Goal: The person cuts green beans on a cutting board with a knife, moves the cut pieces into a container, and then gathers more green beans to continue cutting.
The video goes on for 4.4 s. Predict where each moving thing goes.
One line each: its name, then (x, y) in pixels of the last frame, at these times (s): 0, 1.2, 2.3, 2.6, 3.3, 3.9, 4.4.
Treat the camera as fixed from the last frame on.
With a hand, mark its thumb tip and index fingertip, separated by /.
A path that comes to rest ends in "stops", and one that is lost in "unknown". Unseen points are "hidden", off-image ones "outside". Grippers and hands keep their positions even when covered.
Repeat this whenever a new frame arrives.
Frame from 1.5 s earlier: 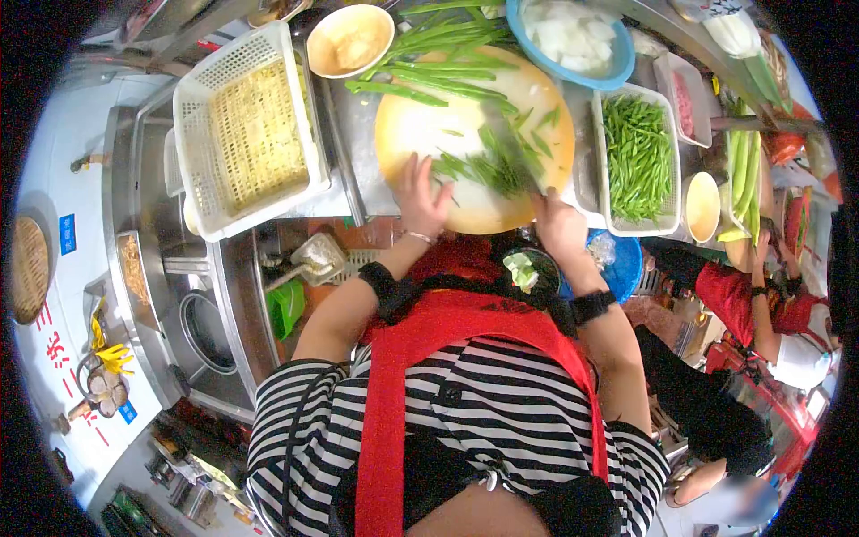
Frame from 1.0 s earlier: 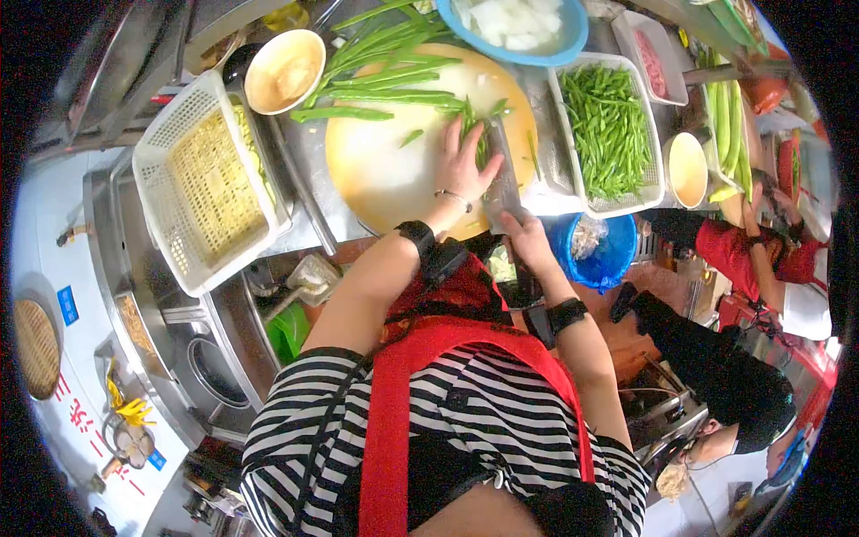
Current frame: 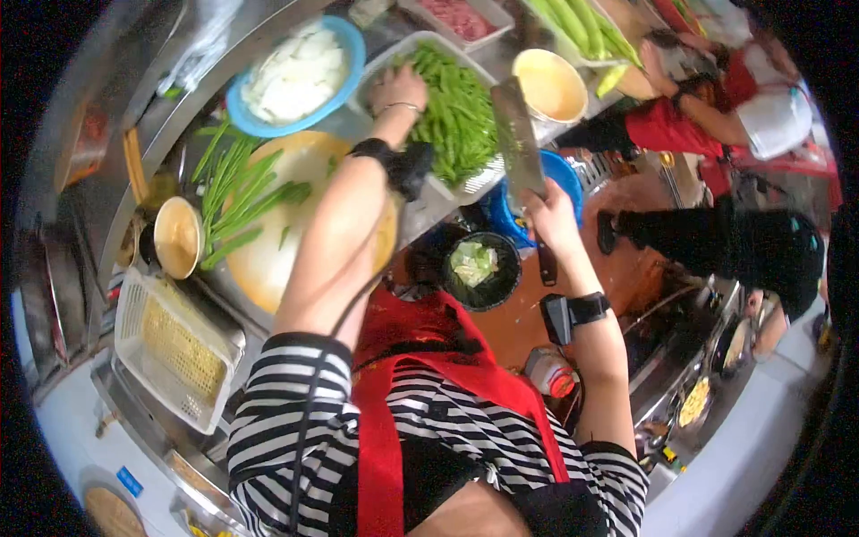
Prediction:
cleaver: (518, 145) (362, 222) (367, 220) stops
bunch of whole green beans: (228, 172) (233, 155) (246, 148) (244, 147) (207, 186) (271, 224) (271, 224)
left hand: (418, 75)/(408, 64) (248, 181)/(238, 168) (232, 193)/(219, 157) (229, 191)/(221, 169) (210, 237)/(193, 225) (211, 177)/(204, 173) (218, 143)/(213, 143)
right hand: (526, 193)/(523, 190) (405, 251)/(415, 247) (407, 254)/(412, 245) (406, 254)/(413, 247) (406, 251)/(415, 244) stops

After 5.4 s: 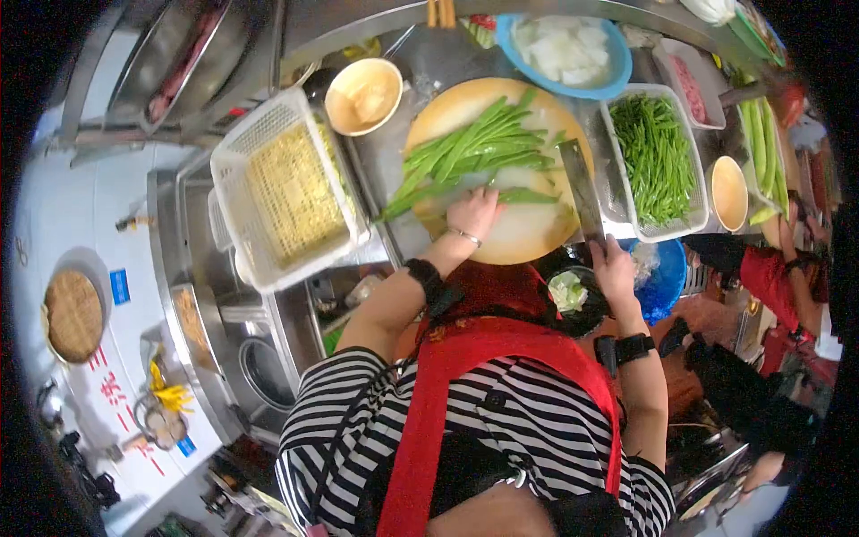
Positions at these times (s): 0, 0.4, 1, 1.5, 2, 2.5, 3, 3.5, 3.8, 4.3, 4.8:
cleaver: (582, 195) (562, 212) (569, 207) (572, 208) (576, 198) (567, 223) (565, 219) (654, 210) (681, 249) (701, 255) (707, 262)
a few green beans: (521, 196) (480, 201) (480, 201) (487, 199) (478, 201) (492, 199) (502, 210) (466, 205) stops
left hand: (507, 212)/(487, 196) (413, 200)/(404, 189) (457, 187)/(459, 179) (463, 210)/(462, 206) (440, 226)/(441, 213) (463, 226)/(465, 211) (469, 228)/(480, 219) (568, 194)/(573, 189) (583, 179)/(584, 176) (565, 224)/(574, 208) (588, 225)/(582, 219)
right hand: (593, 244)/(602, 245) (590, 260)/(600, 259) (594, 258)/(601, 254) (593, 260)/(599, 252) (598, 252)/(608, 248) (596, 271)/(603, 267) (593, 264)/(600, 256) (643, 265)/(645, 269) (664, 296)/(662, 299) (678, 297)/(674, 304) (681, 302)/(678, 302)

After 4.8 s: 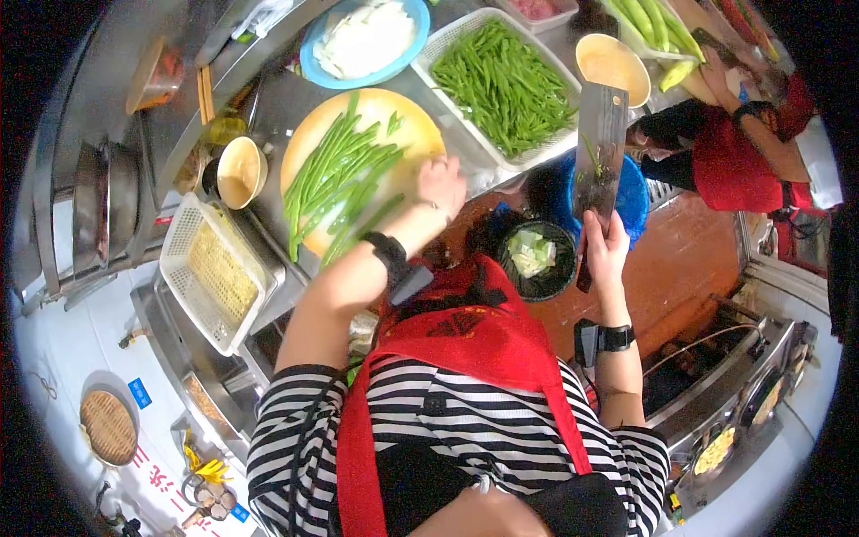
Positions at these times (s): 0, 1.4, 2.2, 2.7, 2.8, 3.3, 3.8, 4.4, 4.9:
cleaver: (600, 154) (412, 201) (410, 206) (444, 214) (444, 213) (405, 210) (394, 214) stops
a few green beans: (362, 222) (372, 212) (377, 229) (373, 234) (374, 232) (373, 231) (370, 231) (311, 260) (361, 235)
left hand: (457, 185)/(451, 182) (341, 247)/(336, 237) (353, 249)/(348, 240) (352, 254)/(352, 247) (354, 250)/(352, 244) (353, 251)/(354, 240) (349, 256)/(346, 241) (294, 297)/(290, 267) (339, 260)/(337, 249)
right hand: (587, 214)/(586, 217) (461, 225)/(470, 217) (457, 229)/(472, 222) (465, 230)/(469, 219) (466, 230)/(474, 221) (451, 215)/(457, 204) (437, 218)/(447, 207) (433, 218)/(444, 208) (435, 216)/(440, 205)

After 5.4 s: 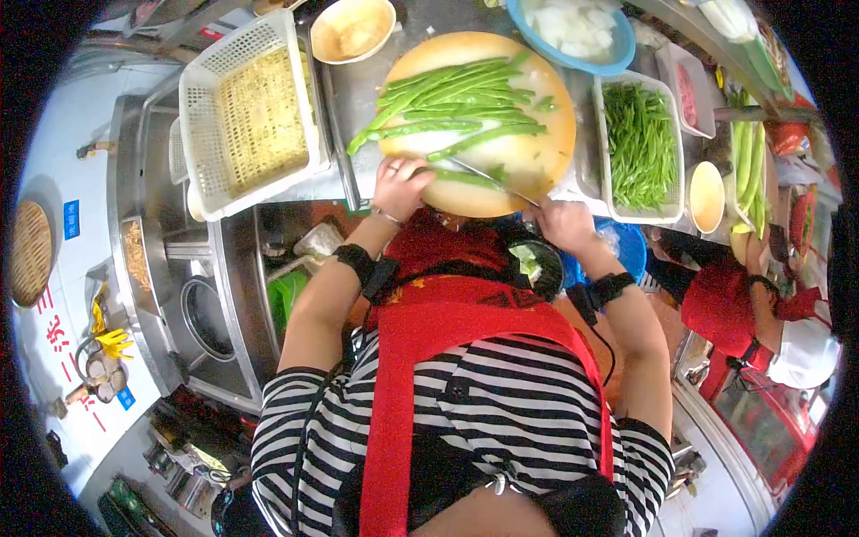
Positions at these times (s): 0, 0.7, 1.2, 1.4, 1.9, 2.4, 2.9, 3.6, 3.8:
cleaver: (494, 181) (502, 180) (498, 183) (491, 179) (485, 180) (463, 176) (469, 179) (461, 184) (479, 177)
a few green beans: (462, 177) (464, 177) (470, 179) (469, 177) (462, 176) (453, 178) (448, 175) (441, 175) (450, 178)
left hand: (422, 186)/(433, 177) (433, 186)/(442, 172) (442, 186)/(450, 176) (450, 186)/(456, 180) (439, 191)/(445, 181) (435, 183)/(434, 175) (428, 182)/(423, 177) (428, 185)/(420, 184) (422, 169)/(412, 165)
right hand: (539, 213)/(547, 208) (541, 211)/(553, 209) (541, 212)/(552, 211) (535, 211)/(547, 212) (529, 212)/(539, 210) (509, 205)/(516, 201) (515, 209)/(523, 202) (503, 216)/(515, 209) (521, 211)/(531, 204)

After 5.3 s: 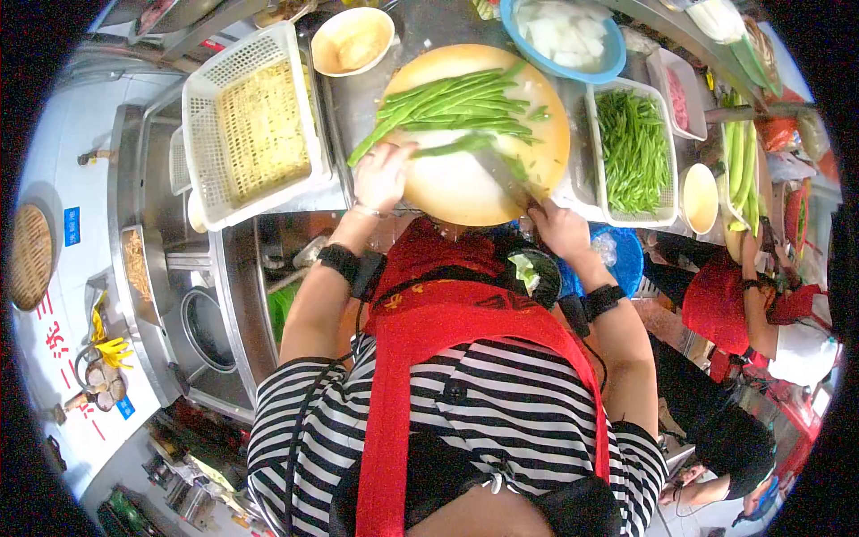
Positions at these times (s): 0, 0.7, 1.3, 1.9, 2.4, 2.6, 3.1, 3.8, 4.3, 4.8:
cleaver: (506, 176) (503, 181) (489, 185) (480, 180) (486, 180) (488, 179) (475, 178) stops
a few green beans: (450, 146) (454, 183) (456, 181) (447, 178) (456, 179) (459, 180) (448, 178) (461, 179) (450, 175) (455, 177)
left hand: (405, 166)/(412, 149) (434, 191)/(442, 182) (437, 189)/(446, 183) (409, 181)/(418, 171) (423, 183)/(434, 173) (429, 182)/(439, 173) (416, 182)/(422, 172) (444, 185)/(446, 179) (382, 256)/(374, 257) (433, 175)/(430, 171)
right hand: (532, 210)/(542, 210) (532, 222)/(541, 217) (527, 219)/(540, 217) (517, 214)/(528, 210) (524, 214)/(536, 212) (529, 210)/(540, 208) (517, 212)/(522, 203) (517, 211)/(531, 208) (519, 210)/(534, 208) (515, 209)/(527, 205)

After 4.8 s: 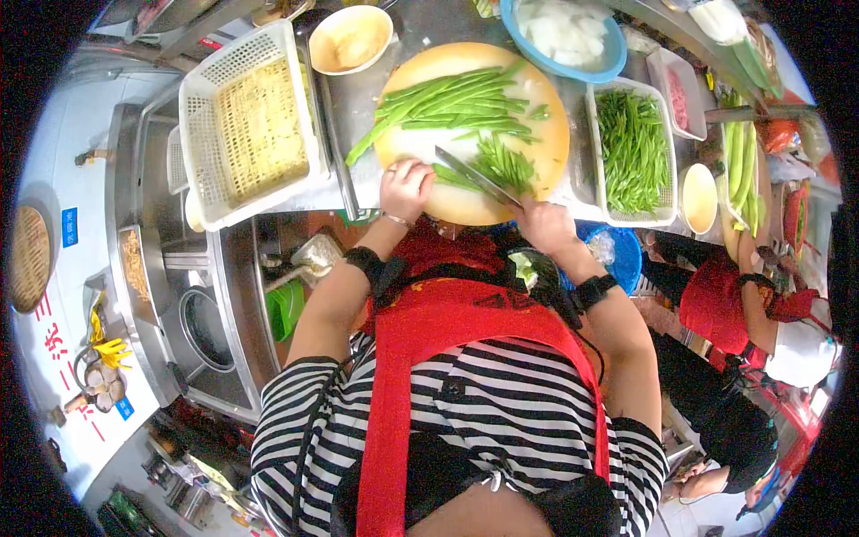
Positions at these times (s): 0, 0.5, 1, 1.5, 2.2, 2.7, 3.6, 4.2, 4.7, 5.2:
cleaver: (476, 176) (471, 174) (461, 176) (465, 172) (460, 178) (448, 179) (533, 184) (670, 218) (580, 160) (517, 166)
pile of sliced green beans: (505, 165) (505, 165) (505, 165) (505, 165) (505, 165) (505, 165) (534, 154) (670, 173) hidden hidden
left hand: (432, 174)/(429, 170) (411, 205)/(414, 193) (416, 178)/(412, 172) (419, 178)/(414, 175) (427, 180)/(423, 176) (419, 182)/(415, 182) (536, 177)/(528, 151) (665, 197)/(677, 183) (451, 124)/(451, 95) (432, 104)/(430, 79)
right hand: (514, 209)/(526, 204) (508, 210)/(520, 204) (503, 206)/(512, 199) (503, 211)/(513, 203) (499, 209)/(511, 202) (491, 215)/(501, 208) (520, 225)/(516, 227) (653, 242)/(652, 241) (593, 224)/(598, 220) (534, 214)/(543, 210)

